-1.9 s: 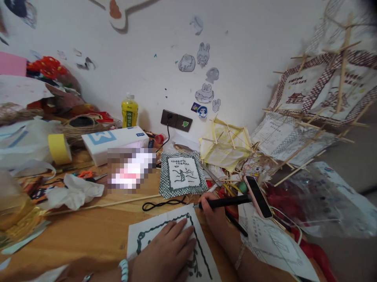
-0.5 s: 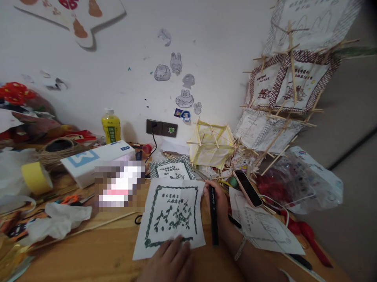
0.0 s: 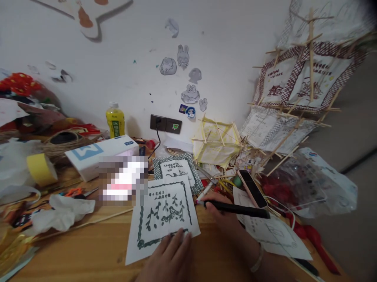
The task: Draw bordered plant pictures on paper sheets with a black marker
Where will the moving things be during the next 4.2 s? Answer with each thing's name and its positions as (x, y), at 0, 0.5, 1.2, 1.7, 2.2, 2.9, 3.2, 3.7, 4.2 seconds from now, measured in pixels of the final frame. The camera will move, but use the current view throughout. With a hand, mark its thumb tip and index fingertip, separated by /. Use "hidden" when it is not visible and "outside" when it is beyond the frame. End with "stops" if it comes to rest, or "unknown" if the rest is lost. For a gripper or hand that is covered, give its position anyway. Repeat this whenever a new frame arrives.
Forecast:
black marker pen: (234, 208) (222, 212) (222, 216) (221, 215) (221, 215) (221, 214) (220, 214) stops
left hand: (175, 268)/(191, 247) (188, 270)/(193, 251) (190, 269)/(194, 252) (189, 269)/(195, 252) (188, 270)/(194, 252) (190, 271)/(194, 251) stops
right hand: (206, 203)/(202, 202) (197, 216)/(199, 224) (197, 217)/(199, 225) (196, 218)/(199, 226) (195, 218)/(196, 226) (196, 218)/(198, 226) (196, 220)/(198, 226) (198, 218)/(200, 224) (198, 217)/(200, 223)

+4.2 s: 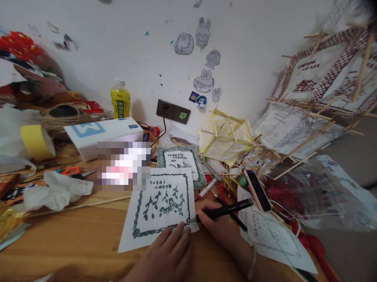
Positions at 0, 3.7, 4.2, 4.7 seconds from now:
white paper sheet with bordered leafy plant drawing: (161, 203) (190, 189) stops
black marker pen: (224, 210) (218, 229) (222, 227) (221, 225)
right hand: (200, 212)/(202, 220) (198, 216)/(191, 204) (199, 213)/(196, 202) (197, 220)/(195, 223)

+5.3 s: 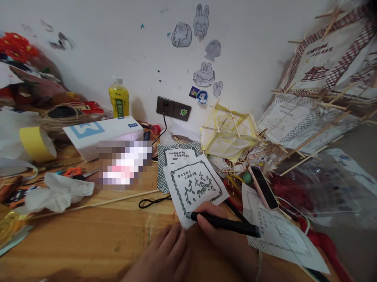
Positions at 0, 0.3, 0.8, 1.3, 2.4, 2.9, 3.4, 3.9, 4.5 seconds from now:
black marker pen: (224, 223) (224, 223) (224, 225) (226, 220) (226, 219) stops
left hand: (186, 267)/(191, 246) (187, 264)/(190, 245) (188, 264)/(191, 244) (189, 267)/(189, 248) (168, 277)/(188, 239) stops

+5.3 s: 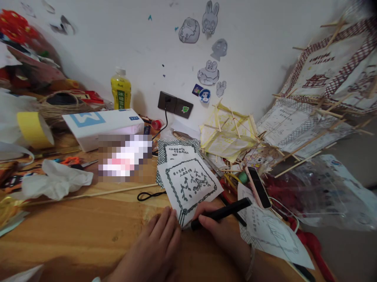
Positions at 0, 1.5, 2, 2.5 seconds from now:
black marker pen: (220, 214) (222, 211) (223, 209) (225, 207)

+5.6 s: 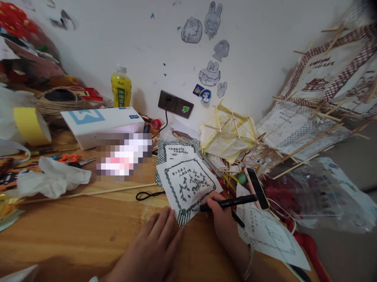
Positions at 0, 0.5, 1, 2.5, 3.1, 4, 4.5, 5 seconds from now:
white paper sheet with bordered leafy plant drawing: (189, 185) (189, 185) (190, 186) (199, 195) stops
black marker pen: hidden hidden (231, 205) (215, 211) (218, 207) (215, 207) stops
left hand: (172, 264)/(185, 229) (171, 264)/(185, 230) (169, 265)/(184, 230) (178, 265)/(178, 243) (179, 267)/(178, 244) (180, 270)/(182, 239) (179, 270)/(183, 237) (179, 267)/(183, 237)

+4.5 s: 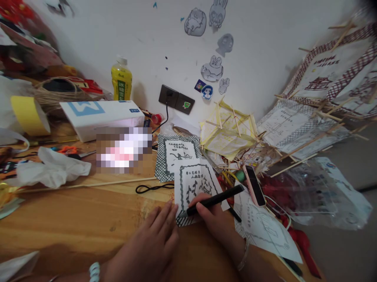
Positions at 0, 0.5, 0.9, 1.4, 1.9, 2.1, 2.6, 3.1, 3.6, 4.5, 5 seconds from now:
left hand: (177, 260)/(180, 230) (177, 257)/(181, 230) (176, 260)/(181, 230) (178, 259)/(181, 229) (173, 258)/(182, 227) (166, 257)/(183, 224) (169, 259)/(180, 227) (174, 257)/(182, 226) (176, 259)/(181, 228) (164, 257)/(181, 222) (172, 256)/(181, 222)

